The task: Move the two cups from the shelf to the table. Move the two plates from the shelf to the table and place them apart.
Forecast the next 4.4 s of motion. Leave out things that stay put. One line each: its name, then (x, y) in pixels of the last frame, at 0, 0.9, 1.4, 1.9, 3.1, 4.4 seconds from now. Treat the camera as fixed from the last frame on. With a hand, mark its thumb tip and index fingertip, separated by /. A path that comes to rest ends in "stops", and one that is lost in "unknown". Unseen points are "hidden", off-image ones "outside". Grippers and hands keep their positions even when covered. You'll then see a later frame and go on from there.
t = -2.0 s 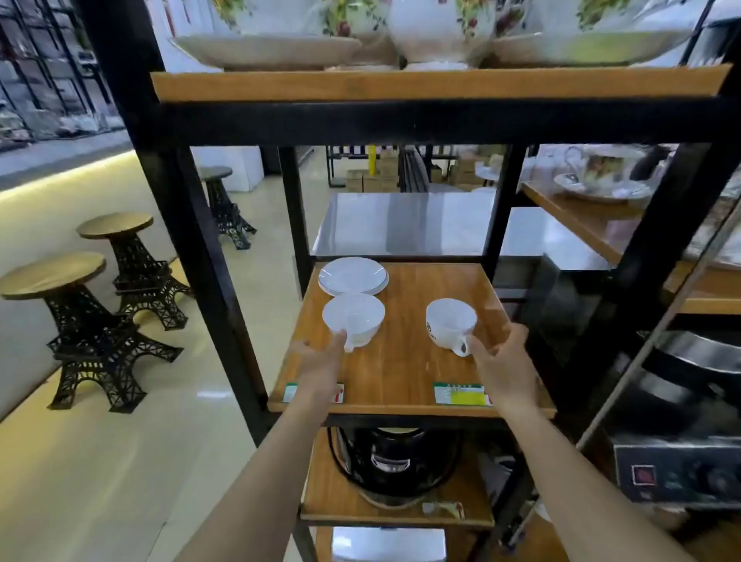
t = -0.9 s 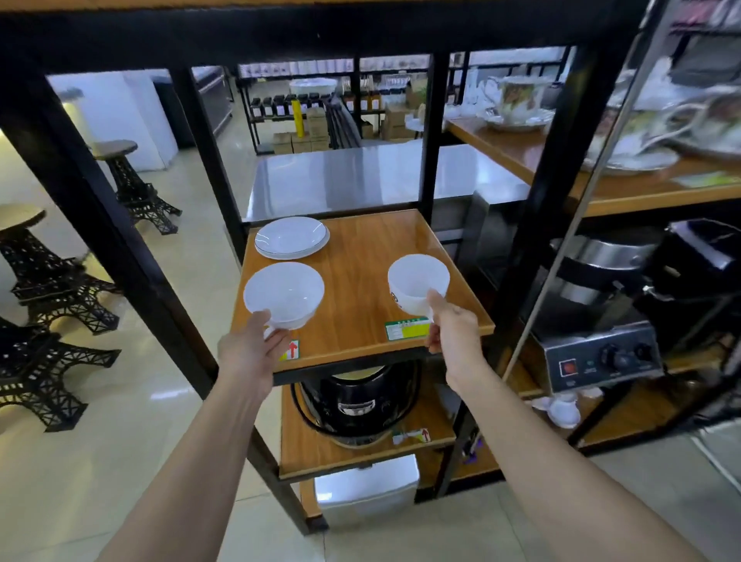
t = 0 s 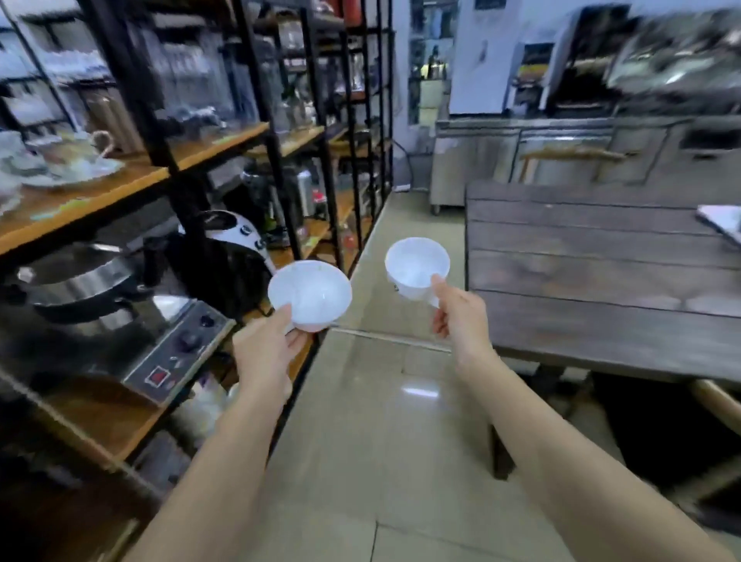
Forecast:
wide white cup: (310, 294) (553, 260) (550, 254) (552, 263) stops
small white cup: (417, 267) (646, 267) (623, 264) (618, 272) stops
left hand: (291, 308)/(284, 310) (549, 259)/(536, 266) (546, 264)/(550, 265) (549, 269)/(557, 279) (387, 263)/(346, 242) outside
right hand: (431, 277)/(434, 309) (658, 268)/(647, 281) (628, 268)/(619, 279) (624, 274)/(615, 290) (425, 243)/(427, 199) outside

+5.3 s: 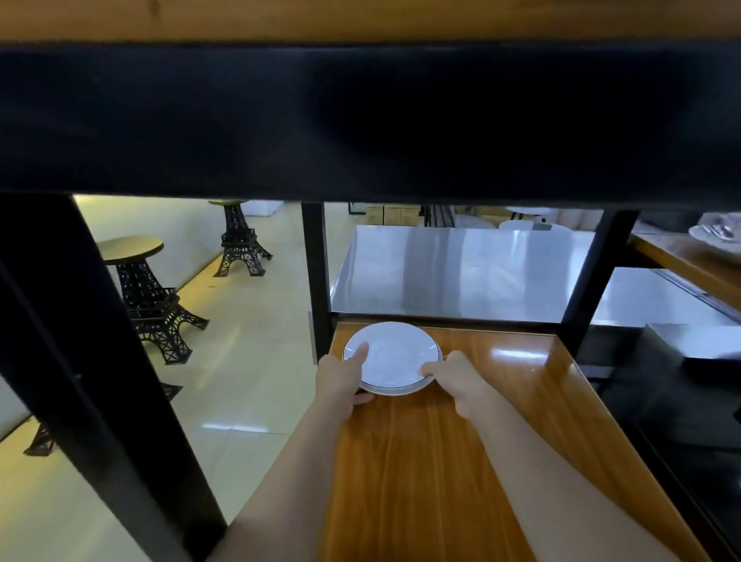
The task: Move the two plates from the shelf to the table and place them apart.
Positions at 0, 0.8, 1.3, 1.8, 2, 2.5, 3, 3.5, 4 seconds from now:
white saucer with dark rim: (393, 355) (445, 465) outside hidden hidden hidden hidden hidden hidden
plain white saucer: (393, 377) (443, 507) outside hidden hidden hidden hidden hidden hidden
left hand: (367, 342)/(346, 356) (409, 458)/(386, 433) outside unknown
right hand: (418, 371)/(428, 364) (492, 473)/(515, 450) outside unknown

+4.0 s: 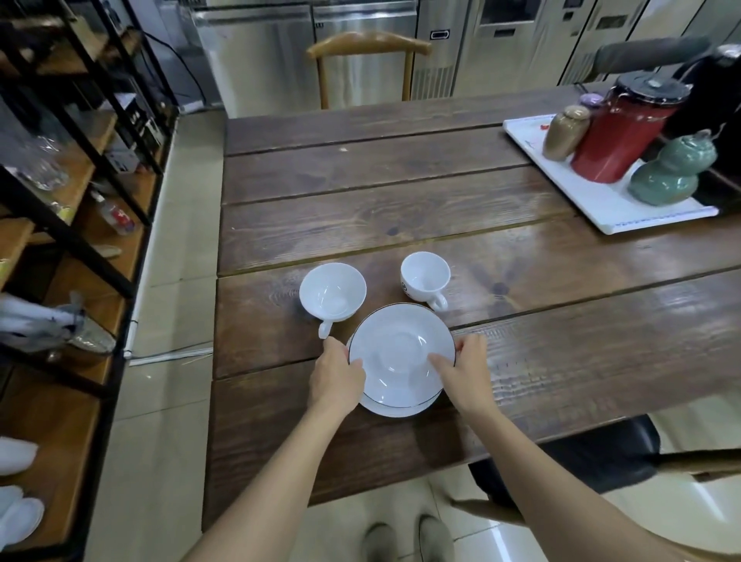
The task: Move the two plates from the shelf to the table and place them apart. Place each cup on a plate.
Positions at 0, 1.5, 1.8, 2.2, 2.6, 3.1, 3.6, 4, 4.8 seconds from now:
wide white cup: (332, 293) (332, 293) (332, 293) (332, 293) (332, 293) (332, 293) (332, 293) (332, 293) (363, 287)
small white cup: (425, 277) (425, 277) (423, 276) (448, 260) (509, 293) (522, 320) stops
white saucer with dark rim: (402, 355) (513, 336) stops
left hand: (355, 355)/(346, 355) (416, 293)/(381, 249) (434, 304)/(393, 258) (457, 282)/(438, 243) (512, 317)/(496, 276) (524, 345)/(506, 300) (478, 292)/(467, 265) (334, 274)/(292, 249) (347, 296)/(339, 294)
right hand: (431, 354)/(450, 352) (469, 280)/(471, 256) (436, 297)/(435, 250) (453, 282)/(452, 242) (517, 319)/(514, 280) (535, 350)/(531, 307) (529, 280)/(524, 249) (364, 311)/(376, 255) (370, 277)/(384, 274)

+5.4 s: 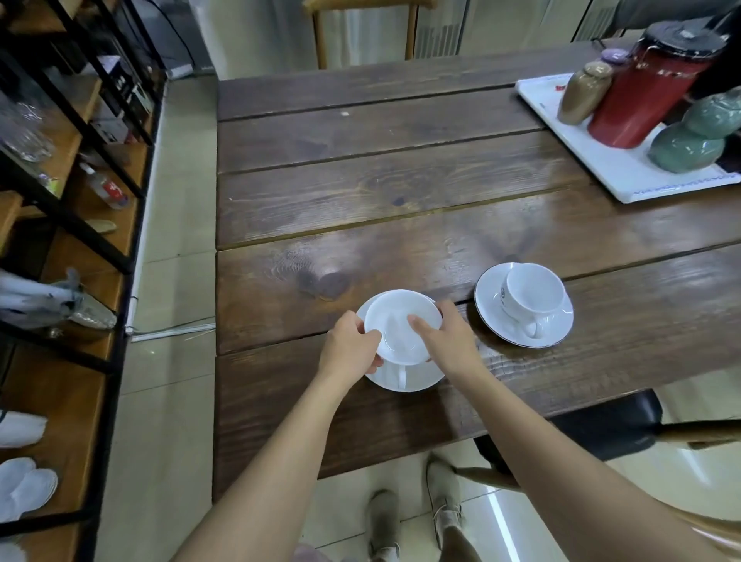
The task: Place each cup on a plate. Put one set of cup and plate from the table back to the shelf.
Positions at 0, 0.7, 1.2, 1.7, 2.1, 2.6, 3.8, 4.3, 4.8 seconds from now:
wide white cup: (402, 327) (400, 328) (394, 315) (259, 380) outside hidden hidden hidden hidden
plain white saucer: (403, 360) (403, 360) (396, 341) (276, 407) outside hidden hidden hidden hidden
left hand: (370, 330)/(369, 333) (368, 297)/(334, 309) (382, 325)/(352, 315) (254, 421)/(208, 402) outside unknown
right hand: (410, 314)/(422, 310) (430, 311)/(459, 327) (409, 310)/(440, 311) (277, 357)/(306, 331) outside unknown

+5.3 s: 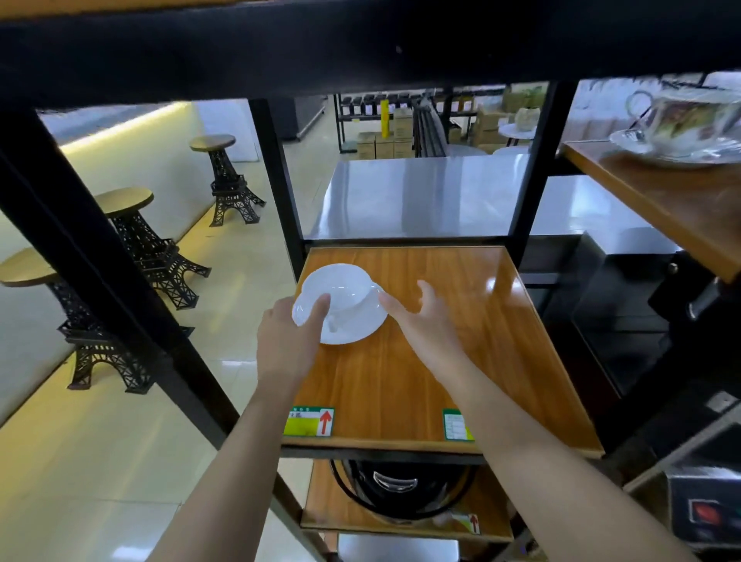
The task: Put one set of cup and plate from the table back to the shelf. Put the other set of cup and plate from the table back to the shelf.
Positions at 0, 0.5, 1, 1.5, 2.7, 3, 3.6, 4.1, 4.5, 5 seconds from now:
left hand: (323, 292)/(293, 293) (462, 431)/(407, 379) unknown
right hand: (380, 290)/(416, 275) (512, 457)/(566, 389) unknown

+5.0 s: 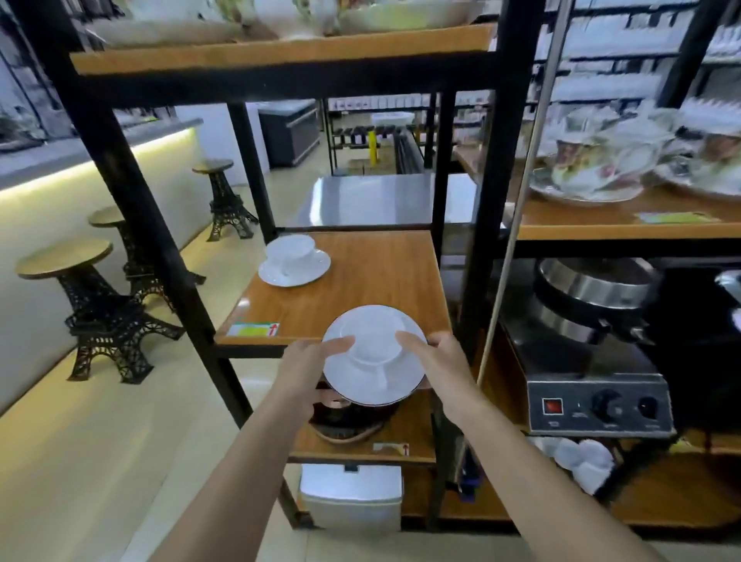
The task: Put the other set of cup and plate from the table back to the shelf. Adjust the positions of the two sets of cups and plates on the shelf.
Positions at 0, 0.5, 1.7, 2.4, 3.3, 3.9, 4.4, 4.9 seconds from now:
small white cup: (375, 340) (370, 251) (377, 253) (377, 251) stops
white saucer with dark rim: (374, 360) (370, 268) (378, 267) stops
left hand: (355, 337)/(345, 343) (355, 247)/(347, 255) (366, 244)/(354, 258) (375, 258)/(362, 237) (260, 225)/(272, 236) (263, 230)/(273, 241) (339, 256)/(336, 250) (361, 268)/(354, 255)
right hand: (395, 328)/(412, 338) (386, 242)/(400, 256) (394, 241)/(410, 258) (385, 261)/(396, 244) (313, 263)/(316, 238) (293, 268)/(299, 234) (399, 237)/(397, 238) (400, 262)/(414, 259)

